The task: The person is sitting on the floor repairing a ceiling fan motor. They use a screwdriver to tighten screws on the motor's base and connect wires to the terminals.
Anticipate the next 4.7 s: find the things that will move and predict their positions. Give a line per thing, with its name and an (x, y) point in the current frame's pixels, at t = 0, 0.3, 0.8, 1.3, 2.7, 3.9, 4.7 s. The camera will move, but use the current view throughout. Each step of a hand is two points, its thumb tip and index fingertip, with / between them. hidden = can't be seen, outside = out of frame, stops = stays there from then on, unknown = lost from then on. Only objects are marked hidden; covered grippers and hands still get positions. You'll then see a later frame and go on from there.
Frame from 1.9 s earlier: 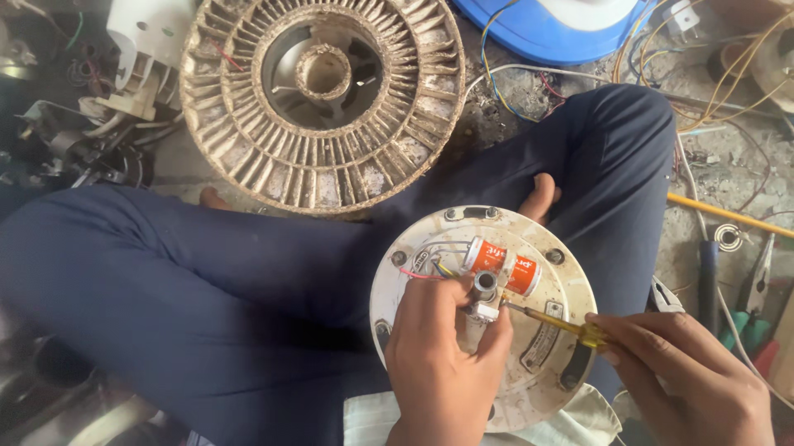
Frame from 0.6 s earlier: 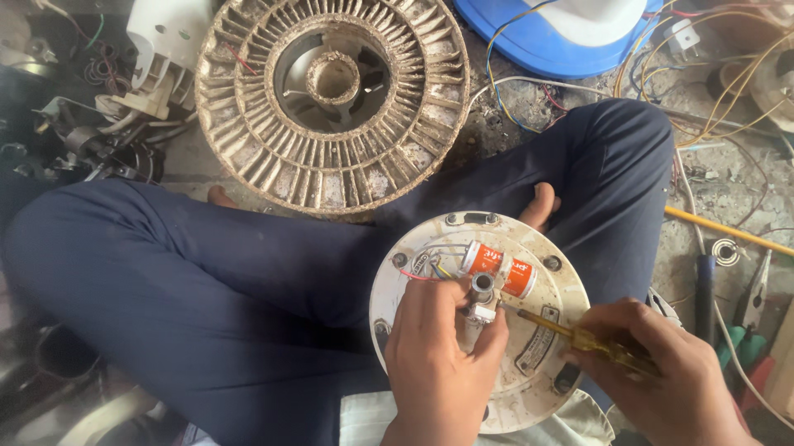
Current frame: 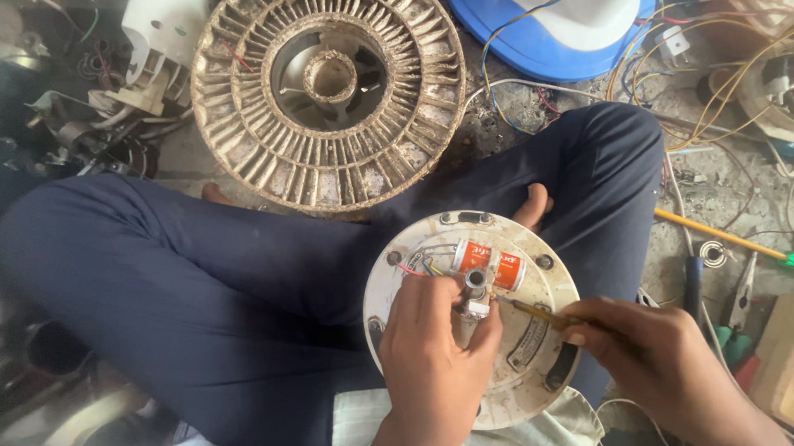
small yellow tester screwdriver: (571, 326) (579, 307) (569, 314) stops
right hand: (572, 342)/(570, 313) (583, 326)/(586, 301) (578, 328)/(573, 302) (576, 326)/(572, 299) (573, 334)/(575, 294) (570, 318)/(565, 296) (571, 330)/(570, 303)

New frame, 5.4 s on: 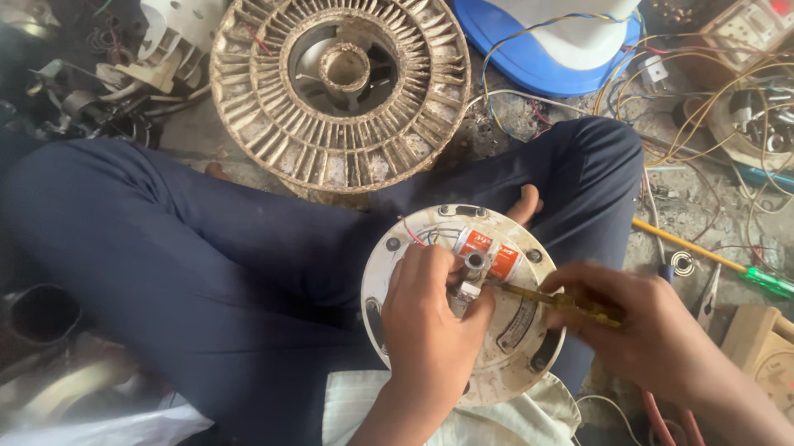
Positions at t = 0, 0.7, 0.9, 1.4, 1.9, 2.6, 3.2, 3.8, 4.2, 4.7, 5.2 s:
round white ceiling fan motor with orange capacitor: (463, 304) (466, 302) (466, 302) (468, 303) (469, 306) (478, 303) (474, 297) (479, 305) (480, 306) (483, 307) (489, 306)
small yellow tester screwdriver: (557, 302) (555, 305) (560, 305) (561, 307) (562, 310) (577, 310) (566, 297) (575, 302) (580, 308) (574, 313) (571, 313)
left hand: (485, 288)/(460, 272) (487, 291)/(462, 272) (487, 290)/(462, 270) (490, 289)/(465, 272) (489, 289)/(465, 275) (501, 283)/(477, 273) (498, 283)/(472, 262) (496, 284)/(475, 266) (500, 285)/(479, 267) (506, 283)/(480, 269) (505, 282)/(488, 263)
right hand: (563, 315)/(560, 285) (567, 312)/(557, 299) (558, 324)/(556, 293) (568, 326)/(561, 297) (562, 326)/(571, 304) (571, 323)/(584, 301) (575, 308)/(564, 307) (578, 295)/(568, 317) (574, 320)/(585, 308) (570, 325)/(565, 330) (579, 299)/(592, 349)

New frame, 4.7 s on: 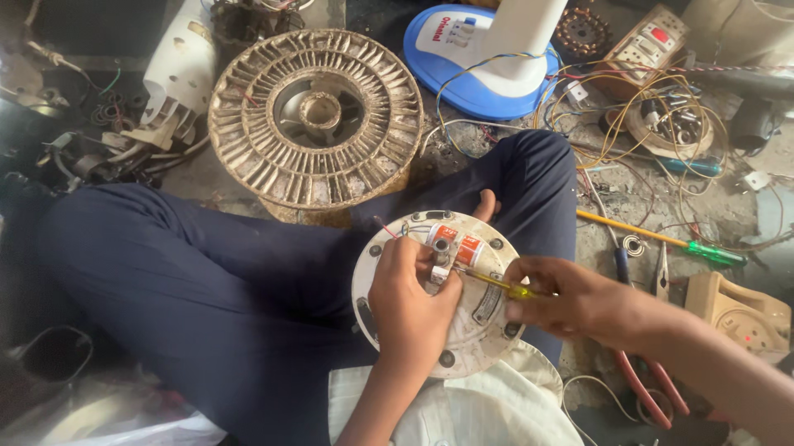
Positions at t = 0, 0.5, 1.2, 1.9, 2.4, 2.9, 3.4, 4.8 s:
small yellow tester screwdriver: (514, 289) (513, 290) (594, 282) hidden hidden hidden hidden hidden
left hand: (454, 271)/(431, 261) (453, 270)/(436, 255) (377, 289)/(359, 276) (396, 251)/(406, 237) (403, 288)/(409, 260) (390, 292)/(388, 265) (434, 306)/(442, 292) (464, 279)/(476, 275)
right hand: (511, 298)/(511, 305) (517, 277)/(534, 316) (594, 285)/(579, 290) (572, 320)/(579, 310) (501, 280)/(504, 244) (487, 297)/(490, 277) (512, 282)/(510, 272) (511, 294)/(517, 266)

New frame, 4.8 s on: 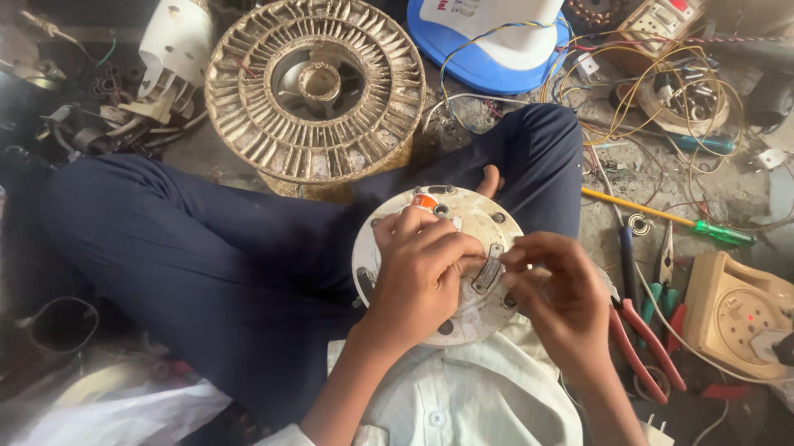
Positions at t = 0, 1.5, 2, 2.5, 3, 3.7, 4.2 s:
left hand: (466, 259)/(478, 255) (475, 261)/(492, 256) (478, 259)/(487, 255) (474, 262)/(490, 256) (486, 265)/(487, 263) (477, 258)/(501, 256) (499, 260)/(491, 256)
right hand: (513, 276)/(522, 248) (517, 264)/(519, 260) (534, 273)/(538, 260) (514, 268)/(516, 254) (518, 268)/(520, 256) (525, 268)/(527, 262) (527, 261)/(528, 290)

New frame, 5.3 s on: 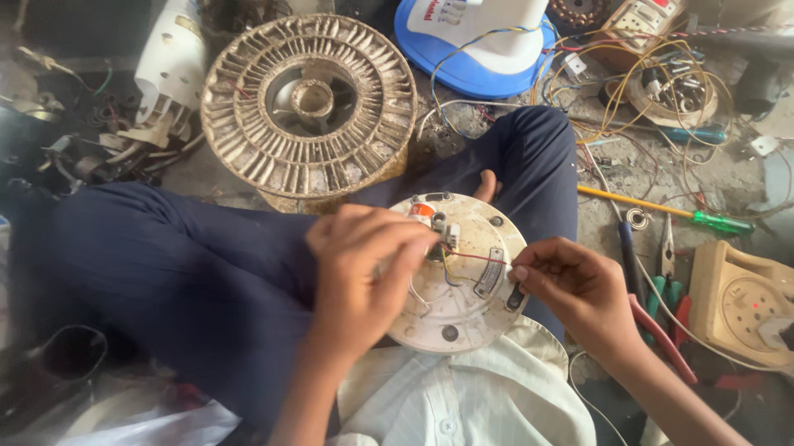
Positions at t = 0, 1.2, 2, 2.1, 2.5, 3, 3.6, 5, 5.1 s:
left hand: (419, 245)/(420, 243) (54, 298)/(60, 274) (487, 265)/(489, 269) (486, 267)/(487, 268) (479, 273)/(474, 266) (463, 268)/(466, 256) (459, 270)/(466, 266) (475, 265)/(471, 258) (473, 265)/(470, 252)
right hand: (523, 276)/(520, 264) (525, 279)/(529, 265) (523, 267)/(527, 263) (522, 267)/(524, 265) (550, 247)/(546, 262) (514, 283)/(515, 254) (505, 273)/(506, 267) (496, 283)/(489, 264) (497, 280)/(491, 261)

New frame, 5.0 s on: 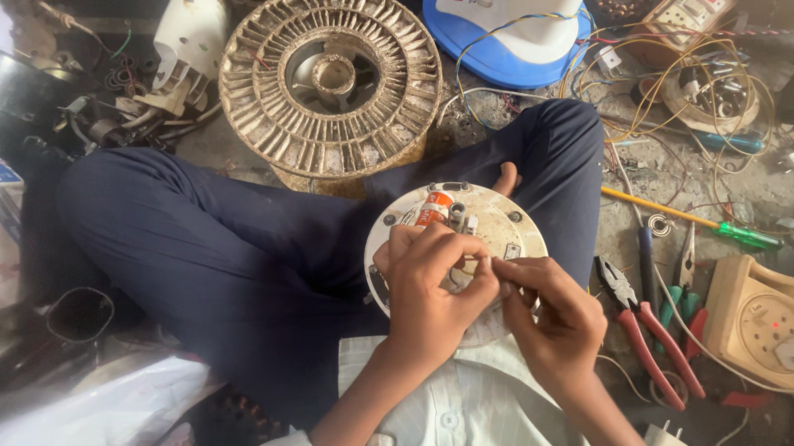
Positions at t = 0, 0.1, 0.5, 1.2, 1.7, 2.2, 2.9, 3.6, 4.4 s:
left hand: (490, 266)/(487, 258) (488, 266)/(487, 252) (478, 270)/(480, 256) (479, 272)/(479, 263) (476, 266)/(479, 259) (479, 276)/(473, 265) (472, 267)/(453, 267) (466, 255)/(448, 259) (468, 249)/(448, 260)
right hand: (509, 286)/(504, 266) (511, 283)/(507, 263) (517, 269)/(507, 254) (504, 276)/(502, 262) (506, 275)/(504, 254) (507, 276)/(507, 268) (557, 261)/(556, 222) (617, 306)/(613, 288) (592, 337)/(605, 334)

